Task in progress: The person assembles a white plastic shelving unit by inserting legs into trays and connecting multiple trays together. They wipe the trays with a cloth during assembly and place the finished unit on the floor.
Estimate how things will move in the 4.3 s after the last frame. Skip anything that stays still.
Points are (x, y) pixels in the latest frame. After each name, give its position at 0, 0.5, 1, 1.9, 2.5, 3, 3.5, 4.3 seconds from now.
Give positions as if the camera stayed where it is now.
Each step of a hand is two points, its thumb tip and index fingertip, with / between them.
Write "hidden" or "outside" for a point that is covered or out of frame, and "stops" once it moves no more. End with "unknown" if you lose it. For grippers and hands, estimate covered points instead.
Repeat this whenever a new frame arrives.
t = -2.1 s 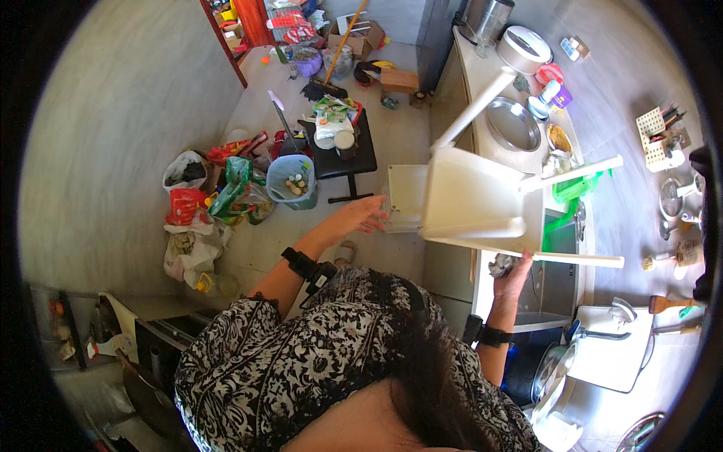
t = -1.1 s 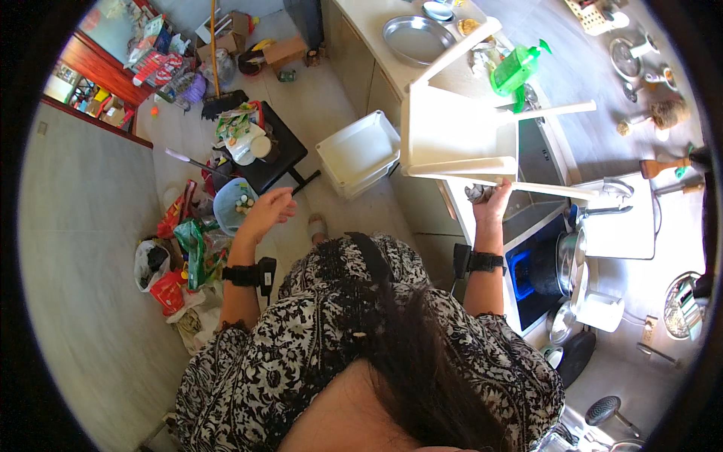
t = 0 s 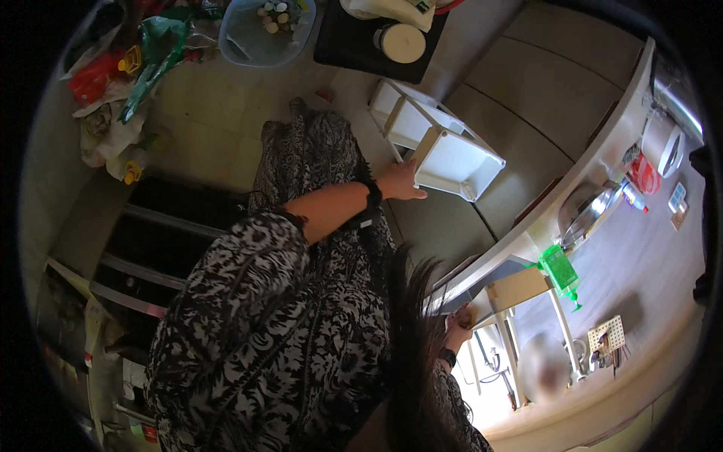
white plastic tray with four legs: (511, 293) (514, 287) (510, 283) (491, 288) (491, 309) (473, 318) (488, 323) (528, 372)
white two-tier plastic shelving unit: (438, 145) (447, 141) (429, 144) (501, 259) stops
small grey cloth: (464, 318) (465, 306) (464, 295) (462, 308) (510, 329) (488, 293) (451, 284) hidden
left hand: (421, 194)/(413, 162) (427, 166)/(419, 134) (396, 175)/(393, 143) (488, 296)/(498, 256) (483, 304)/(502, 266) (476, 313)/(496, 282) (484, 314)/(517, 284) (497, 357)/(542, 375)
right hand: (473, 319)/(472, 306) (478, 308)/(476, 296) (482, 295)/(479, 284) (489, 309)/(488, 293) (507, 329)/(518, 332) (504, 292)/(504, 285) (453, 287)/(451, 284) (498, 344)/(513, 330)

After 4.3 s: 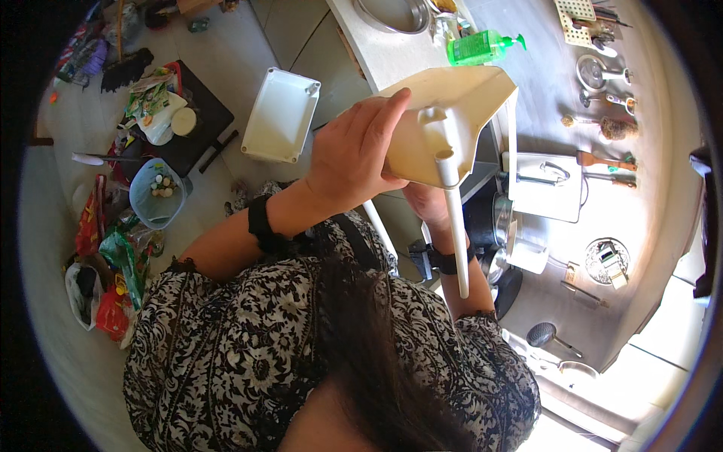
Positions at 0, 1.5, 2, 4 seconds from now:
white plastic tray with four legs: (443, 124) (411, 160) (414, 166) (455, 127)
small grey cloth: hidden (358, 154) (345, 171) (413, 103)
left hand: (398, 168)/(409, 90) (371, 192)/(356, 118) (353, 214)/(353, 131) (265, 221)/(265, 216)
right hand: (402, 163)/(406, 134) (352, 160)/(354, 146) (345, 170)/(351, 161) (415, 110)/(414, 103)

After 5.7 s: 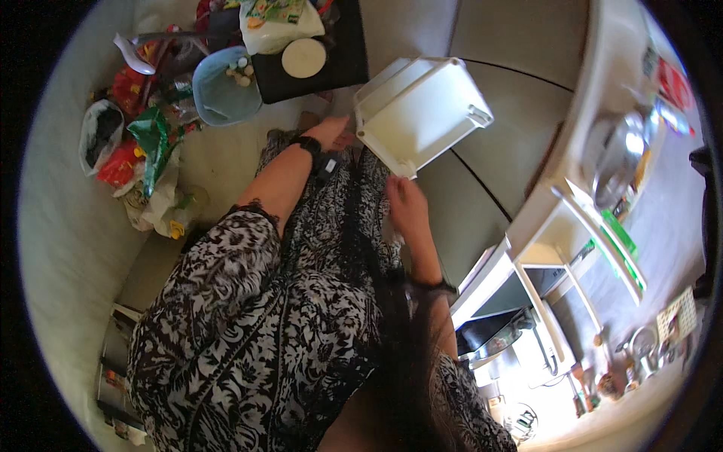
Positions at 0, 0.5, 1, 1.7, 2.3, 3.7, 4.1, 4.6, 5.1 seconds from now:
white two-tier plastic shelving unit: (420, 115) (424, 110) (421, 108) (429, 117) (406, 134) (413, 128) (420, 128) (420, 128) (417, 134)
small grey cloth: (391, 229) hidden hidden hidden (424, 89) (441, 73) hidden hidden hidden
left hand: (351, 117)/(350, 131) (367, 118)/(368, 123) (372, 117)/(369, 123) (422, 49)/(430, 62) (402, 78)/(402, 79) (404, 70)/(402, 63) (431, 72)/(432, 77) (422, 93)/(422, 92) (424, 82)/(418, 81)
right hand: (391, 187)/(392, 185) (363, 126)/(373, 134) (366, 134)/(374, 141) (412, 116)/(416, 123) (409, 74)/(410, 83) (416, 50)/(425, 75) (430, 59)/(429, 77) (440, 70)/(438, 83) (451, 68)/(448, 86)

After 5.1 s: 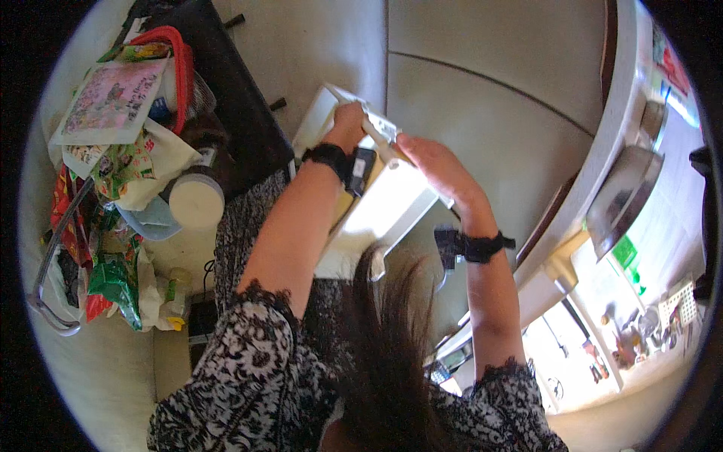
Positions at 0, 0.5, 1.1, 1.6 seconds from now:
white two-tier plastic shelving unit: (373, 186) (370, 186) (371, 186) (377, 218)
left hand: (364, 114)/(357, 115) (354, 88)/(353, 95) (410, 159)/(405, 152) (444, 150)/(426, 133)
right hand: (397, 138)/(397, 148) (448, 150)/(432, 170) (416, 171)/(427, 158) (443, 231)/(453, 211)

